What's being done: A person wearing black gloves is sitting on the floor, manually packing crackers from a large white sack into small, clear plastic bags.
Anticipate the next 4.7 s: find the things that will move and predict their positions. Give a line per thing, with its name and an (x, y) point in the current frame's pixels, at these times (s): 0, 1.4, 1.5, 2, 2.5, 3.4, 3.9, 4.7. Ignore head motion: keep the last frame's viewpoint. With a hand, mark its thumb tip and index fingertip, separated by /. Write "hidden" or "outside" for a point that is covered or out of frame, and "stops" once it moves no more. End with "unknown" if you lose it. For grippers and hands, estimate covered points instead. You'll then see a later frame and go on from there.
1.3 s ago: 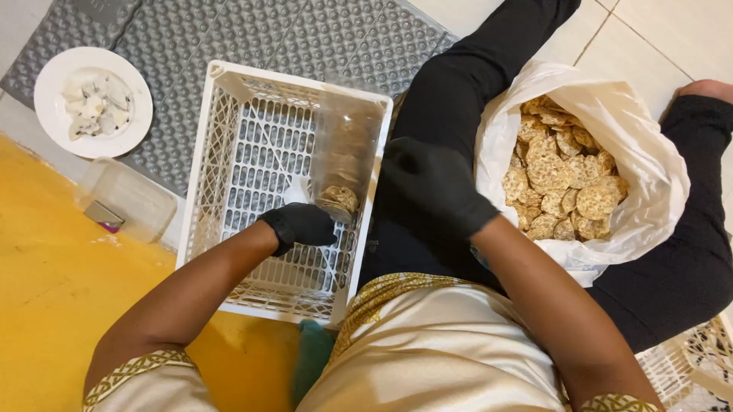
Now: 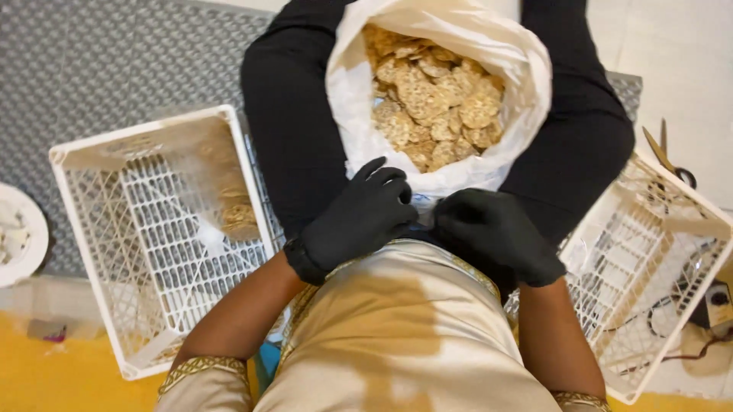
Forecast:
small clear plastic bag: (421, 217) (421, 217) (421, 217) (421, 217) (426, 226) (440, 230) (451, 203) (444, 197)
left hand: (414, 232)/(411, 219) (421, 236)/(404, 219) (418, 239)/(403, 219) (426, 217)/(412, 223) (416, 222)/(417, 213) (438, 205)/(438, 200) (415, 190)/(415, 190) (445, 209)/(449, 146)
right hand: (434, 224)/(436, 209) (442, 235)/(439, 224) (442, 234)/(439, 224) (436, 236)/(433, 233) (432, 260)/(440, 218) (476, 185)/(475, 198) (509, 167)/(512, 176) (473, 192)/(477, 196)

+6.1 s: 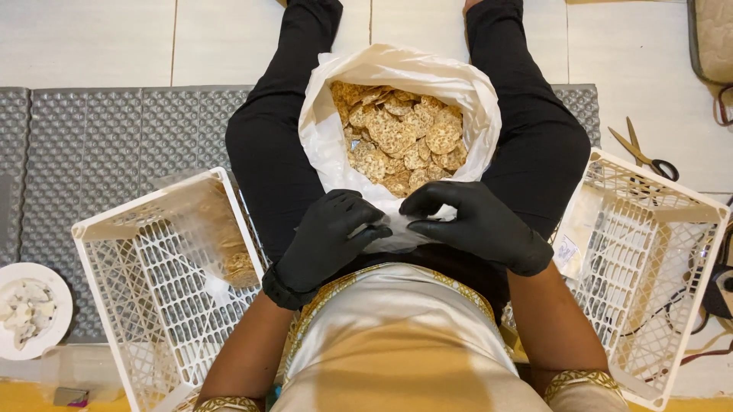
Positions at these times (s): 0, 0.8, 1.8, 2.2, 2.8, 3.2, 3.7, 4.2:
small clear plastic bag: (396, 220) (390, 195) (396, 195) (403, 209) (399, 195) (401, 196) (395, 186) (400, 203)
left hand: (383, 227)/(383, 217) (402, 203)/(390, 177) (377, 187)/(374, 188) (375, 196)/(380, 212) (378, 191)/(373, 194) (375, 201)/(378, 220) (378, 197)/(371, 193) (377, 196)/(377, 213)
right hand: (408, 227)/(403, 214) (420, 179)/(413, 177) (419, 183)/(425, 184) (419, 209)/(431, 213) (419, 189)/(424, 184) (414, 210)/(434, 210) (416, 195)/(425, 188) (418, 195)/(431, 192)

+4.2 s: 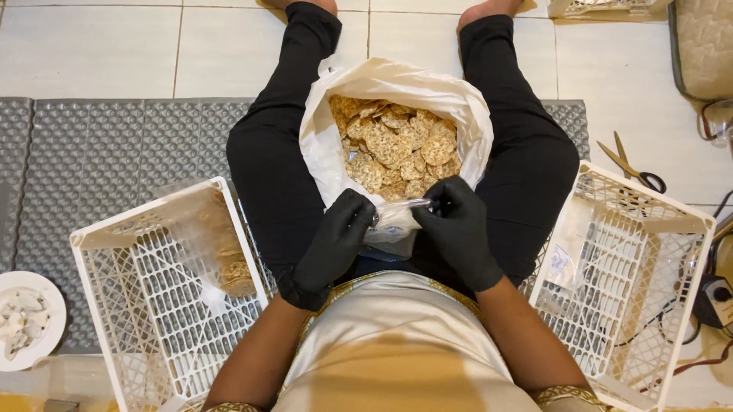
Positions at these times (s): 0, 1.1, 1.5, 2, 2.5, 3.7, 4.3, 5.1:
small clear plastic bag: (396, 212) (391, 195) (392, 202) (395, 195) (389, 219) (394, 212) (393, 189) (399, 204)
left hand: (374, 205)/(374, 222) (367, 208)/(355, 216) (371, 204)/(367, 208) (369, 210)/(358, 214) (367, 211)/(365, 228) (383, 219)/(370, 220) (359, 197)/(358, 193) (371, 200)/(358, 220)
right hand: (414, 204)/(426, 202) (416, 199)/(426, 197) (414, 198)/(420, 194) (412, 202)/(425, 205) (419, 210)/(416, 214) (409, 211)/(424, 205) (418, 191)/(431, 194) (421, 200)/(433, 213)

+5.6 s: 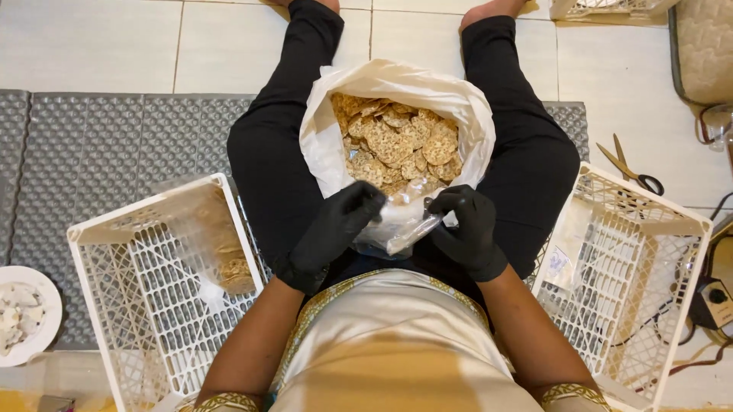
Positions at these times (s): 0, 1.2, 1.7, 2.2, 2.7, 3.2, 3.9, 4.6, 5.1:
small clear plastic bag: (409, 223) (346, 199) (358, 198) (376, 198) (380, 203) (349, 200) (350, 201) (370, 201) (366, 201)
round speckled cracker: hidden (414, 133) (422, 161) (413, 194) (379, 197) (345, 193) (346, 197) (364, 196) (360, 198)
round golden cracker: hidden hidden hidden hidden hidden hidden (399, 161) (426, 186) (405, 191)
left hand: (385, 199)/(387, 200) (327, 189)/(333, 188) (344, 190)/(347, 188) (366, 190)/(367, 188) (379, 199)/(373, 182) (354, 190)/(345, 180) (349, 195)/(342, 186) (372, 199)/(363, 181) (369, 198)/(366, 186)
right hand: (423, 211)/(432, 209) (382, 165)/(400, 140) (427, 161)/(435, 158) (429, 195)/(433, 191) (399, 207)/(409, 206) (410, 149)/(410, 146) (403, 176)/(410, 164) (439, 190)/(444, 187) (411, 204)/(424, 205)

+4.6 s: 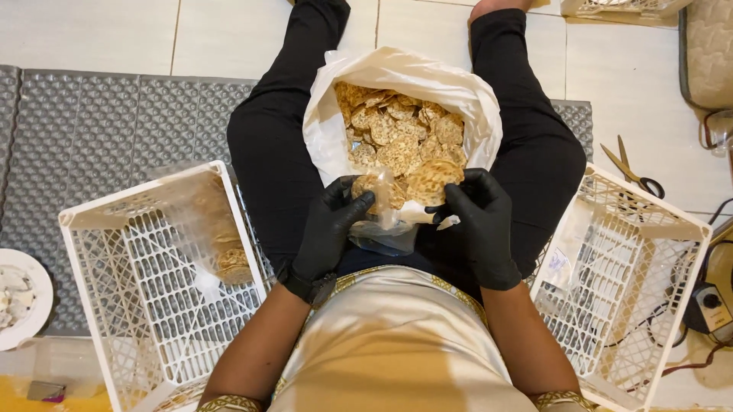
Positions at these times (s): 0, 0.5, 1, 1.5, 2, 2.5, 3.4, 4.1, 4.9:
small clear plastic bag: (374, 195) (371, 195) (370, 192) (371, 196) (370, 196) (372, 195) (349, 196) (360, 193) (369, 198)
round speckled cracker: (369, 190) (365, 192) (364, 190) (365, 193) (365, 193) (367, 193) (343, 192) (354, 191) (361, 194)
round golden cracker: (433, 182) (410, 186) (407, 187) (412, 187) (409, 190) (395, 194) (373, 192) (384, 188) (385, 194)
round golden cracker: hidden hidden hidden hidden hidden hidden (403, 166) (422, 181) (396, 193)
left hand: (377, 193)/(368, 174) (375, 192)/(371, 179) (374, 190)/(373, 178) (373, 194)/(372, 190) (368, 187)/(373, 191) (376, 195)/(376, 190) (362, 192)/(358, 186) (367, 194)/(365, 181) (382, 192)/(378, 191)
right hand: (446, 187)/(451, 183) (416, 200)/(429, 201) (410, 203)/(423, 208) (432, 190)/(441, 181) (432, 198)/(445, 195) (409, 202)/(419, 201) (390, 168)/(405, 135) (439, 182)/(441, 176) (401, 205)/(411, 196)

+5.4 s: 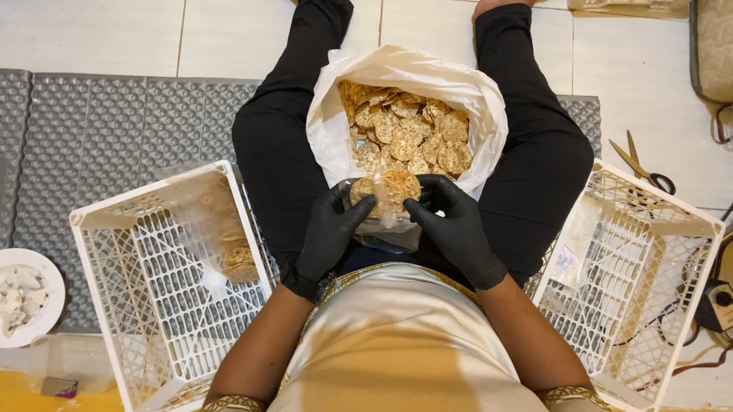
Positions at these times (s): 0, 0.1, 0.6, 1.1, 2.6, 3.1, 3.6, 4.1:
small clear plastic bag: (371, 196) (371, 196) (342, 192) (341, 194) (351, 194) (351, 194) (325, 188) (323, 188)
round speckled cracker: (363, 192) (363, 192) (338, 186) (338, 188) (347, 189) (346, 191) (322, 180) (320, 181)
round golden cracker: (386, 192) (385, 193) (361, 184) (361, 186) hidden hidden hidden hidden
round golden cracker: (400, 189) (398, 189) (372, 182) (373, 186) (376, 190) (372, 191) (348, 177) (346, 178)
round golden cracker: hidden hidden hidden (406, 144) (396, 189) (383, 192) (358, 180) (356, 179)
left hand: (385, 188)/(377, 200) (384, 193)/(379, 187) (361, 182)/(353, 184) (355, 189)/(352, 182) (360, 194)/(355, 175) (365, 193)/(364, 183) (336, 181)/(336, 170) (335, 184)/(332, 169)
right hand: (407, 203)/(417, 181) (403, 205)/(408, 189) (427, 140)/(425, 130) (401, 156)/(402, 134) (412, 194)/(417, 182) (398, 196)/(398, 189) (418, 136)/(411, 134) (378, 173)/(378, 163)

